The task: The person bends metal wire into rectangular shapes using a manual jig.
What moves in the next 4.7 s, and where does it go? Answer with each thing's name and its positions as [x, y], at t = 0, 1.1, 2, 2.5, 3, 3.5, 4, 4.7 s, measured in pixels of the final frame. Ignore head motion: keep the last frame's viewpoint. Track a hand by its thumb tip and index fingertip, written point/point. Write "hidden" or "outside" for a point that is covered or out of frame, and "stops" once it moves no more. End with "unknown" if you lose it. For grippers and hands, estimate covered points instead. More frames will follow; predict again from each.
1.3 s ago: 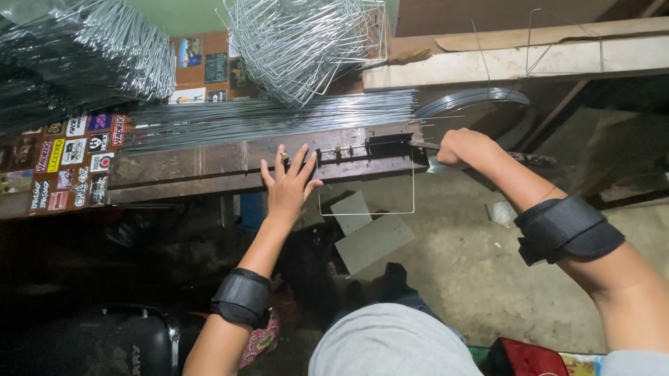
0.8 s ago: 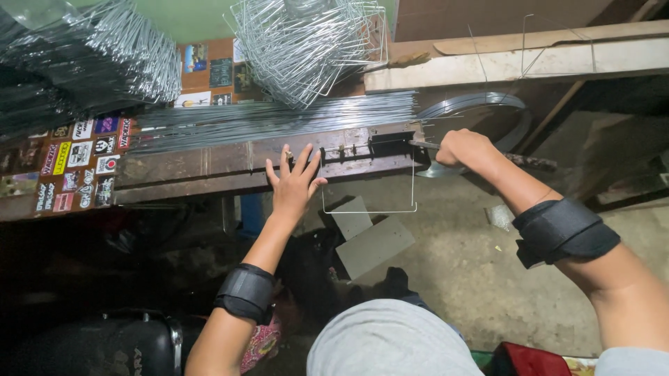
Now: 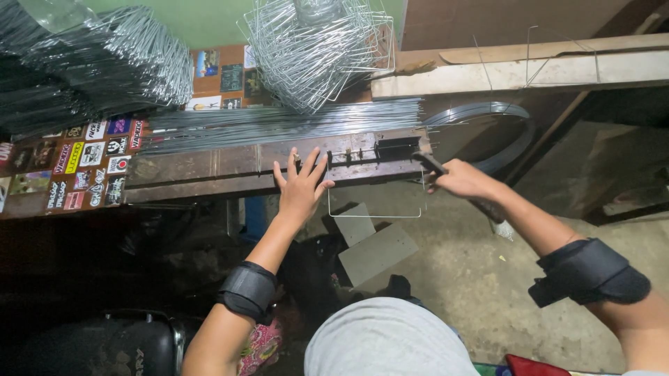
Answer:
bent rectangular wire frame: [376, 188] [378, 184] [384, 183] [400, 193] [405, 199] [406, 197] [407, 196] [409, 201]
dark metal bending lever: [461, 190] [462, 155] [441, 169] [444, 188] [451, 194] [457, 208] [457, 202] [456, 195]
left hand: [332, 184]/[326, 158] [338, 201]/[354, 171] [351, 191]/[353, 169] [372, 199]/[369, 163] [374, 204]/[370, 168] [376, 206]/[372, 168] stops
right hand: [437, 180]/[432, 183] [426, 148]/[428, 140] [426, 161]/[425, 157] [426, 171]/[423, 163] [433, 177]/[429, 170] [440, 191]/[439, 185] [440, 185]/[438, 177] [436, 183]/[434, 182]

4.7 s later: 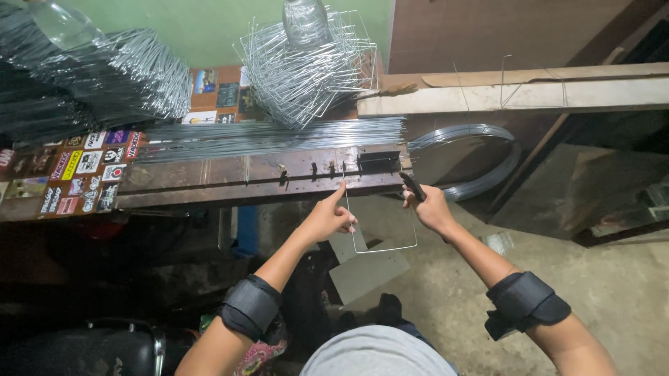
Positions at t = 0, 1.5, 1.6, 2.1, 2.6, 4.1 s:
left hand: [349, 215]/[344, 179] [338, 199]/[333, 172] [339, 197]/[333, 169] [343, 181]/[341, 167] [346, 181]/[343, 165] [343, 184]/[346, 171]

